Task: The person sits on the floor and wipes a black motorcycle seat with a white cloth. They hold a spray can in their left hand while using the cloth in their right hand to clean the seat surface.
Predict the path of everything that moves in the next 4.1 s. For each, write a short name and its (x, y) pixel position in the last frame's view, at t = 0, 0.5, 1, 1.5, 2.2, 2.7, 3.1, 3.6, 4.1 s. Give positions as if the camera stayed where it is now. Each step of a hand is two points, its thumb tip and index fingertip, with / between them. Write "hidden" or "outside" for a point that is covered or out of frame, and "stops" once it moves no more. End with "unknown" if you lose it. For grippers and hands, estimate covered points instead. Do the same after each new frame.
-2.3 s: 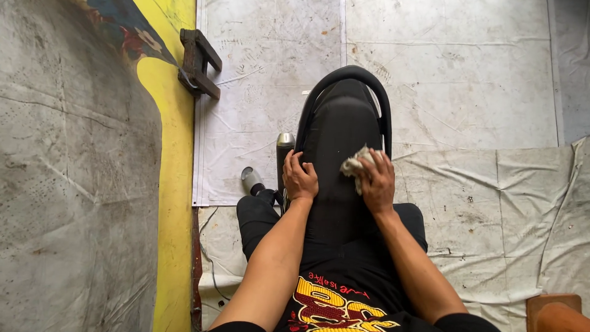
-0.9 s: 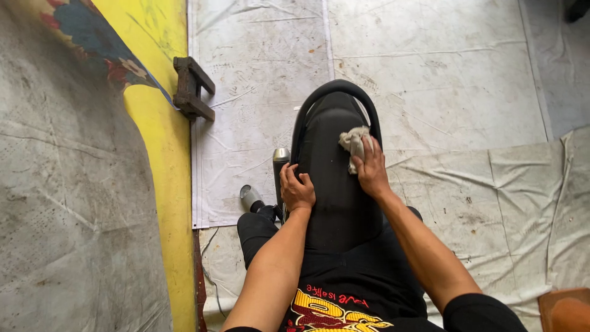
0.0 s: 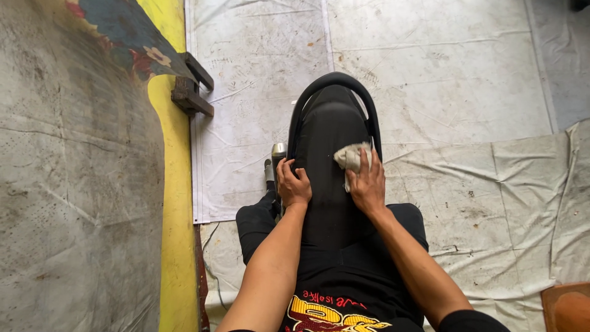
white cleaning cloth: (352, 159) (326, 100) (325, 101) (329, 147) (329, 203) (333, 135) (338, 122) (324, 145) (341, 169)
right hand: (349, 172)/(365, 149) (323, 106)/(330, 88) (324, 108)/(331, 93) (331, 165)/(332, 146) (332, 217)/(329, 194) (338, 139)/(341, 127) (348, 118)/(349, 103) (329, 153)/(341, 130) (345, 188)/(351, 164)

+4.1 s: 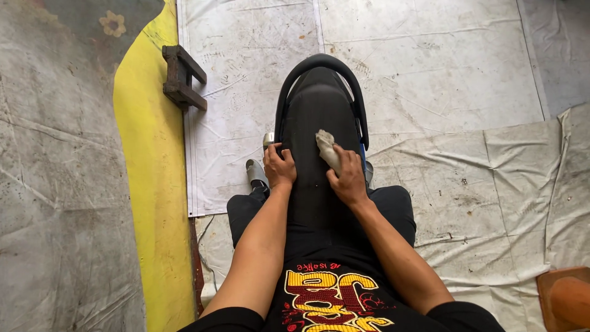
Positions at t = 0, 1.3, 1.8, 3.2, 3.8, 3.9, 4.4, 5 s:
white cleaning cloth: (328, 149) (307, 72) (289, 138) (329, 70) (363, 117) (369, 142) (371, 172) (334, 73)
left hand: (285, 149)/(280, 146) (289, 143)/(283, 136) (285, 144)/(281, 142) (288, 144)/(279, 137) (289, 146)/(280, 140) (288, 147)/(281, 142) (286, 142)/(271, 135) (283, 123)/(275, 125)
right hand: (333, 169)/(337, 144) (308, 73)/(311, 64) (297, 149)/(293, 139) (336, 80)/(335, 68) (365, 127)/(364, 121) (370, 149)/(370, 144) (371, 171)/(375, 159) (333, 79)/(332, 70)

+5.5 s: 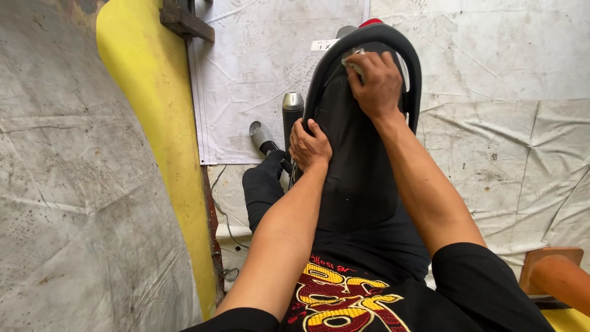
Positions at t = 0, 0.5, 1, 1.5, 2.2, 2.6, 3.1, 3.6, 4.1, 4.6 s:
white cleaning cloth: (355, 61) (337, 146) (356, 215) (369, 131) (353, 57) (314, 115) (329, 185) (384, 174) (382, 89) (346, 56)
left hand: (311, 119)/(302, 119) (307, 121)/(298, 122) (303, 129)/(291, 122) (299, 138)/(289, 134) (302, 137)/(293, 129) (302, 137)/(295, 131) (295, 139)/(293, 135) (296, 124)/(282, 123) (301, 116)/(290, 112) (303, 113)/(294, 106)
right hand: (348, 67)/(349, 60) (341, 160)/(336, 156) (355, 215)/(350, 207) (368, 140)/(368, 128) (354, 61)/(354, 50) (319, 123)/(313, 113) (338, 199)/(330, 186) (380, 183)/(385, 170) (382, 99)/(381, 85) (350, 63)/(347, 51)

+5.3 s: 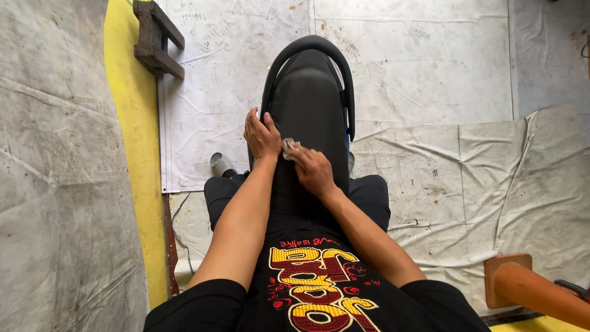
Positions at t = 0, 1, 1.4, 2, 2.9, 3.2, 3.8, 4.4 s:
white cleaning cloth: (290, 149) (313, 111) (293, 48) (273, 102) (328, 144) (318, 109) (292, 48) (294, 82)
left hand: (267, 113)/(255, 107) (267, 123)/(256, 119) (270, 124)/(257, 115) (273, 126)/(262, 119) (269, 117)/(253, 116) (269, 112)/(258, 113) stops
right hand: (296, 161)/(290, 152) (319, 118)/(313, 106) (296, 53)/(295, 41) (270, 102)/(273, 100) (324, 153)/(329, 142) (319, 120)/(318, 109) (291, 50)/(292, 46) (295, 93)/(295, 78)

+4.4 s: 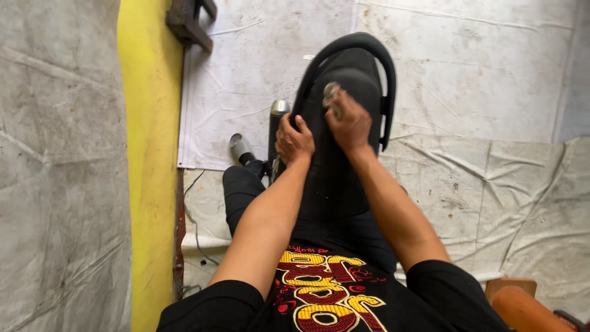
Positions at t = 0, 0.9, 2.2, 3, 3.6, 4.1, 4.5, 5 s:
white cleaning cloth: (332, 96) (349, 151) (350, 87) (352, 179) (369, 93) (363, 59) (349, 109) (349, 171)
left hand: (299, 116)/(288, 114) (297, 109)/(280, 107) (304, 107)/(288, 105) (301, 111)/(277, 100) (303, 103)/(282, 98) (305, 102)/(284, 95) (306, 106)/(286, 100) (296, 120)/(276, 114)
right hand: (331, 107)/(334, 92) (345, 165)/(348, 149) (349, 101)/(351, 78) (347, 188)/(354, 173) (367, 101)/(368, 89) (361, 65)/(363, 53) (347, 129)/(349, 109) (343, 187)/(344, 176)

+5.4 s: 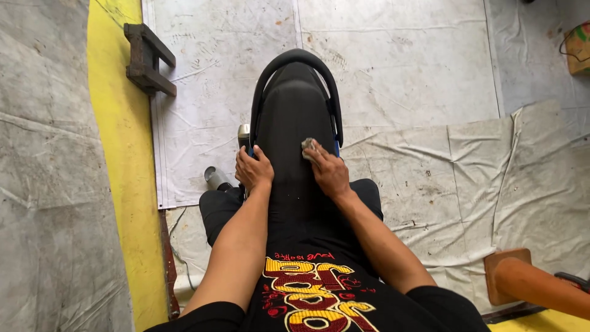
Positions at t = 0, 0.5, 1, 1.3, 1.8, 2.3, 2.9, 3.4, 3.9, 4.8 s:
white cleaning cloth: (309, 148) (291, 77) (288, 68) (290, 70) (291, 137) (313, 164) (243, 152) (271, 112) (280, 73) (269, 120)
left hand: (256, 146)/(243, 147) (258, 144)/(248, 140) (260, 142)/(249, 139) (261, 144)/(251, 141) (262, 149)/(252, 146) (268, 163)/(269, 153) (236, 152)/(226, 132) (272, 121)/(278, 94) (278, 78)/(284, 61) (266, 132)/(264, 114)
right hand: (314, 165)/(308, 153) (293, 88)/(286, 74) (289, 73)/(289, 66) (289, 77)/(290, 67) (293, 153)/(289, 133) (310, 166)/(315, 147) (296, 154)/(305, 131) (289, 135)/(297, 111) (294, 137)/(295, 114) (299, 145)/(301, 124)

